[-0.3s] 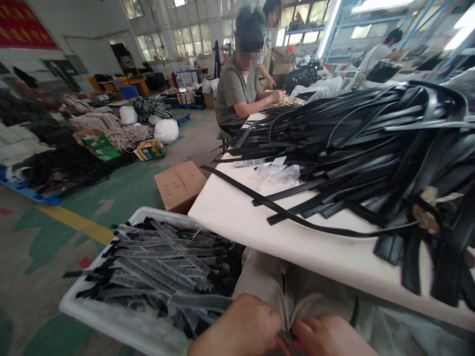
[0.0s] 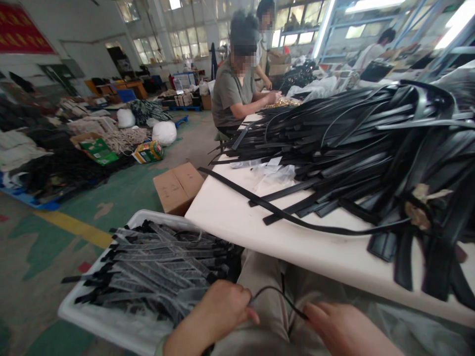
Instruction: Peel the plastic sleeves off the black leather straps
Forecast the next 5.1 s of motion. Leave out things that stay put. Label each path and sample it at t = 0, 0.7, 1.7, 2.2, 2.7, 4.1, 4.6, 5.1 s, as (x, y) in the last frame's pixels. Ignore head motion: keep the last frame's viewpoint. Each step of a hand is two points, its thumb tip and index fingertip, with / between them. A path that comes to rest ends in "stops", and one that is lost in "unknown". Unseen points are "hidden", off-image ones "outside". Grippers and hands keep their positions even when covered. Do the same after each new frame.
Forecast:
black leather strap: (256, 295) (136, 238) hidden hidden hidden hidden hidden hidden
clear plastic sleeve: (194, 297) (128, 243) hidden hidden hidden hidden hidden hidden
clear plastic sleeve: hidden hidden hidden hidden (322, 150) hidden (287, 170) (300, 178)
left hand: (251, 315)/(238, 307) (125, 235)/(118, 241) (164, 320)/(161, 319) unknown

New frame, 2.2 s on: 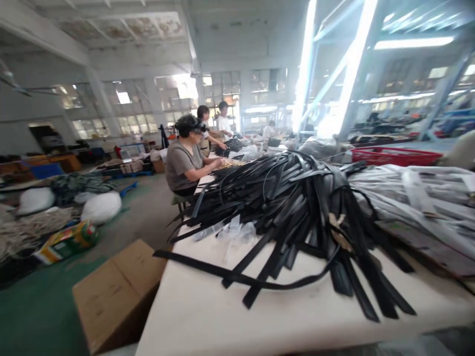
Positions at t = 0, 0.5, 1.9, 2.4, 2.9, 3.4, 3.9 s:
black leather strap: hidden hidden hidden hidden (310, 243) (297, 217) (288, 234)
clear plastic sleeve: hidden (269, 212) hidden (251, 237) (264, 239) (263, 237) (282, 235)

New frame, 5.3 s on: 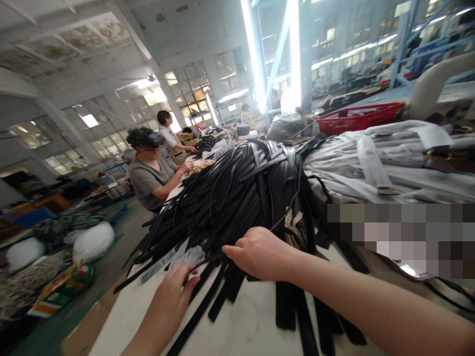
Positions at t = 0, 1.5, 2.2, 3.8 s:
black leather strap: (219, 256) (270, 238) (220, 277) (216, 321)
clear plastic sleeve: (189, 275) (194, 278) outside outside
left hand: (196, 276)/(198, 275) (201, 273)/(195, 299) (216, 269)/(220, 284) (198, 318)/(205, 317)
right hand: (239, 254)/(237, 254) (230, 264)/(219, 256) (222, 287)/(223, 275) (227, 309)/(228, 310)

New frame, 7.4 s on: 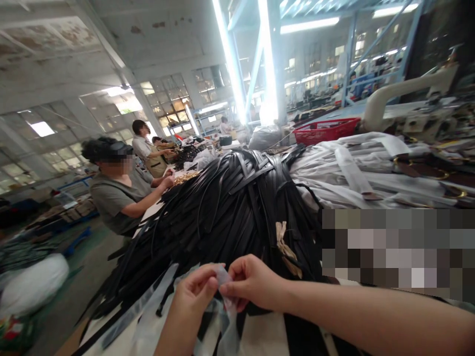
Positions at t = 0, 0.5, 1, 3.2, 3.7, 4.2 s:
black leather strap: hidden (254, 175) (245, 197) (251, 220) (248, 218) (255, 235)
clear plastic sleeve: (227, 307) (215, 316) (205, 324) (219, 316) (204, 335) (208, 329)
left hand: (217, 278)/(220, 271) (209, 284)/(208, 286) (209, 281)/(211, 282) (226, 284)/(223, 294) (216, 282)/(223, 294) (224, 287)/(212, 305)
right hand: (215, 299)/(227, 297) (236, 183)/(235, 187) (226, 219)/(237, 228) (226, 234)/(240, 260) (230, 229)/(248, 248) (226, 252)/(241, 267)

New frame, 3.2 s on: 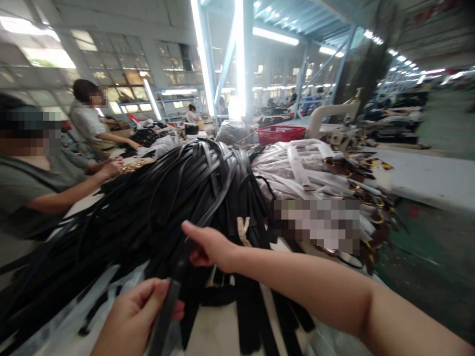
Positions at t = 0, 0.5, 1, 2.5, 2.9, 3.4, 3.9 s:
black leather strap: (210, 211) (207, 208) (212, 225) (191, 254) (198, 234) (189, 243) (183, 245)
clear plastic sleeve: (163, 321) (140, 351) (146, 341) outside outside outside outside
left hand: (175, 282)/(172, 294) (162, 283)/(172, 294) (172, 286)/(156, 311) (183, 277)/(168, 300) (188, 309)/(182, 292) (191, 285)/(159, 303) (179, 290)/(151, 303)
right hand: (181, 226)/(195, 253) (185, 221)/(204, 240) (177, 246)/(195, 260) (200, 213)/(195, 233) (200, 209)/(193, 226) (199, 218)/(178, 232) (188, 240)/(175, 240)

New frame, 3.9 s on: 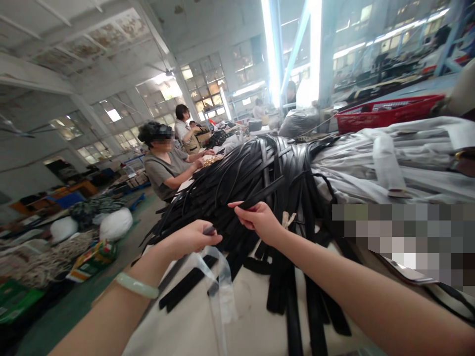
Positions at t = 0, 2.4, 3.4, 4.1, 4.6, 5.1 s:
black leather strap: hidden hidden (265, 183) (257, 182) (240, 189) (246, 184)
clear plastic sleeve: hidden (210, 248) (211, 235) (212, 249) (217, 246) (219, 249)
left hand: (228, 238)/(214, 240) (191, 282)/(197, 264) (215, 229)/(219, 235) (222, 237)/(220, 244) (223, 235)/(226, 243) (224, 238)/(217, 249)
right hand: (234, 210)/(228, 210) (227, 267)/(229, 266) (262, 198)/(270, 198) (251, 205)/(264, 208) (222, 228)/(234, 229) (226, 218)/(231, 219)

